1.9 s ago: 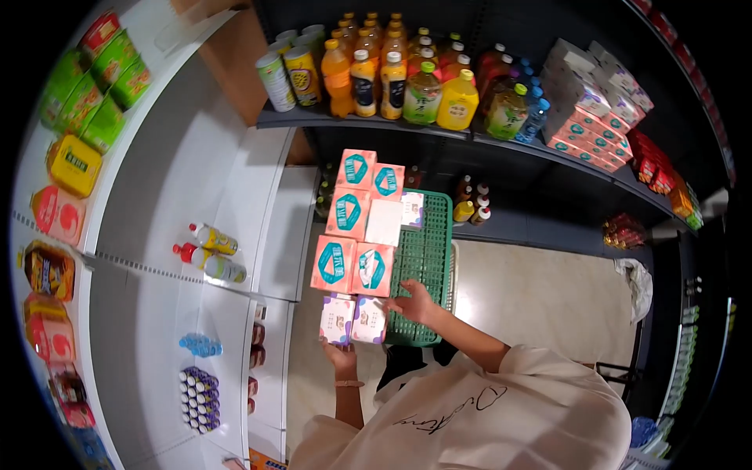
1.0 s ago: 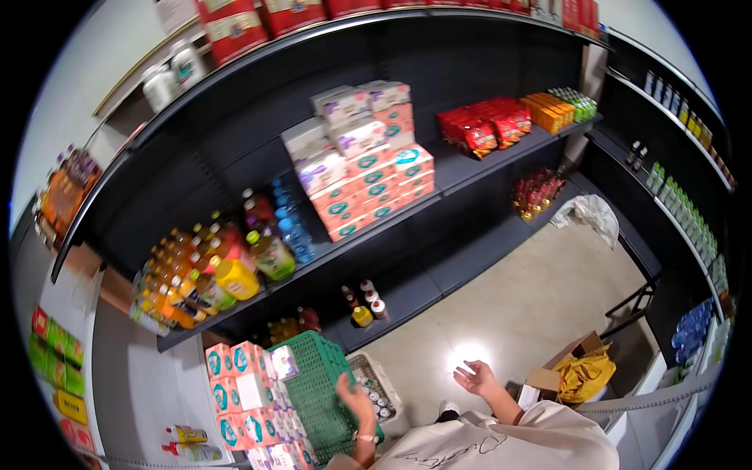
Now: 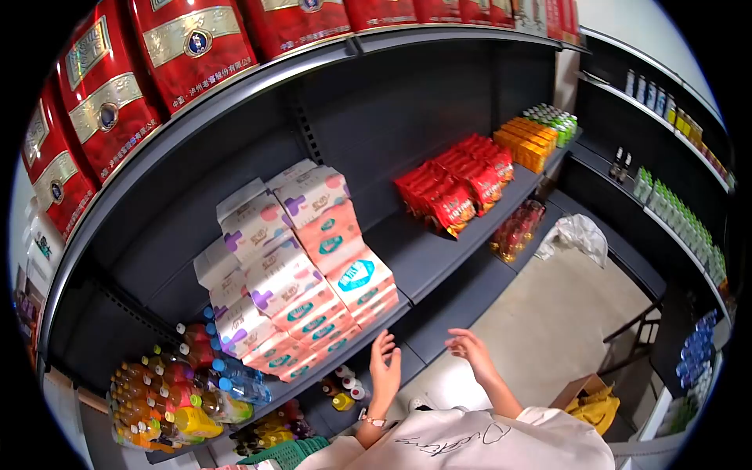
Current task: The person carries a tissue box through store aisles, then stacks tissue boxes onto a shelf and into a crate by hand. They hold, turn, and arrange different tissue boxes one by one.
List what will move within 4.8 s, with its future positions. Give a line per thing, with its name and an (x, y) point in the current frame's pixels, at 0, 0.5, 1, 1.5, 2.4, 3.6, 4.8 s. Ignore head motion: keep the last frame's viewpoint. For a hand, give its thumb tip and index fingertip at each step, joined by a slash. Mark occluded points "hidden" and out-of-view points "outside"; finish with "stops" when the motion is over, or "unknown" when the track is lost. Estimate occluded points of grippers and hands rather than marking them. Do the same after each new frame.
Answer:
pink tissue box with teal label: (358, 277) (358, 279) (371, 271) (431, 419) hidden hidden hidden
left hand: (398, 351)/(385, 333) (377, 311)/(343, 300) (388, 295)/(366, 294) (447, 452)/(421, 460) unknown
right hand: (460, 338)/(451, 331) (383, 288)/(386, 273) (399, 250)/(395, 239) (419, 391)/(386, 403) unknown

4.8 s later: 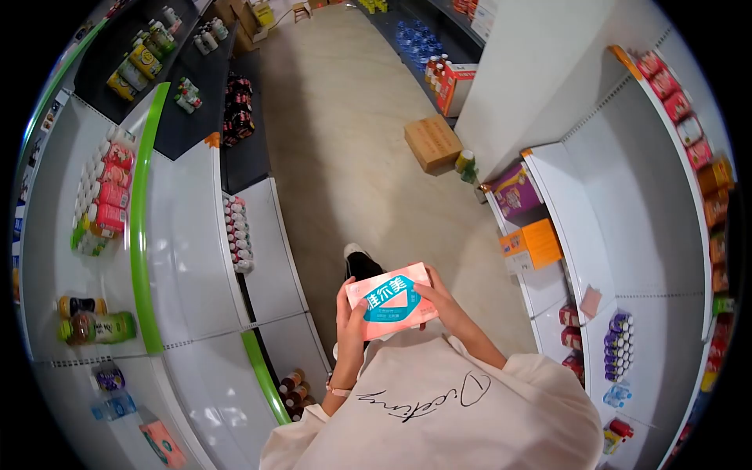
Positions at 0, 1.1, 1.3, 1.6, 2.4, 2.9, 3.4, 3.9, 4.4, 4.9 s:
pink tissue box with teal label: (391, 301) (251, 76) (242, 47) (251, 41) (236, 12) (239, 8) outside outside outside outside
left hand: (361, 297)/(355, 277) (235, 80)/(235, 81) (228, 49)/(228, 50) (239, 41)/(240, 44) (228, 13)/(230, 14) (231, 8)/(233, 10) outside outside outside outside
right hand: (416, 282)/(415, 263) (261, 63)/(267, 68) (253, 36)/(258, 39) (260, 29)/(267, 35) (243, 5)/(248, 8) (245, 1)/(250, 5) outside outside outside outside

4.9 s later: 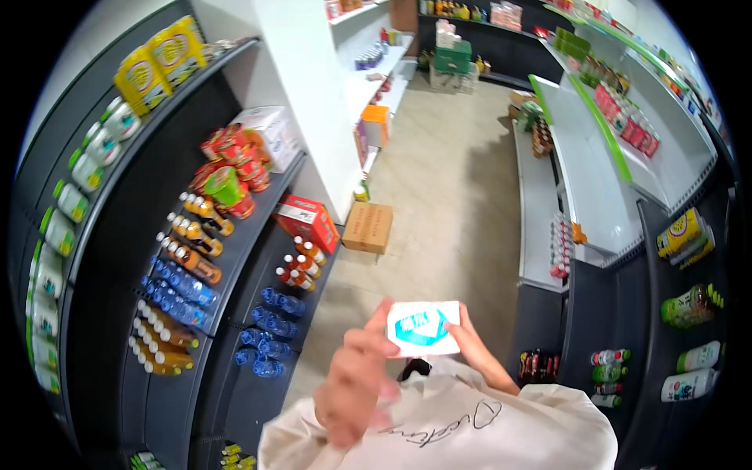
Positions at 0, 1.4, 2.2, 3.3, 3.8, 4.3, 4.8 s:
pink tissue box with teal label: (423, 328) (435, 123) (444, 74) (449, 48) (462, 26) (464, 23) (454, 21)
left hand: (360, 419)/(370, 412) (419, 15)/(422, 14) (435, 65)/(436, 71) (441, 46)/(444, 49) (456, 16)/(456, 12) (458, 12)/(461, 11) (453, 19)/(454, 22)
right hand: (443, 325)/(443, 307) (447, 120)/(452, 124) (454, 73)/(456, 78) (456, 43)/(458, 48) (466, 24)/(467, 26) (468, 20)/(469, 23) (457, 19)/(460, 21)

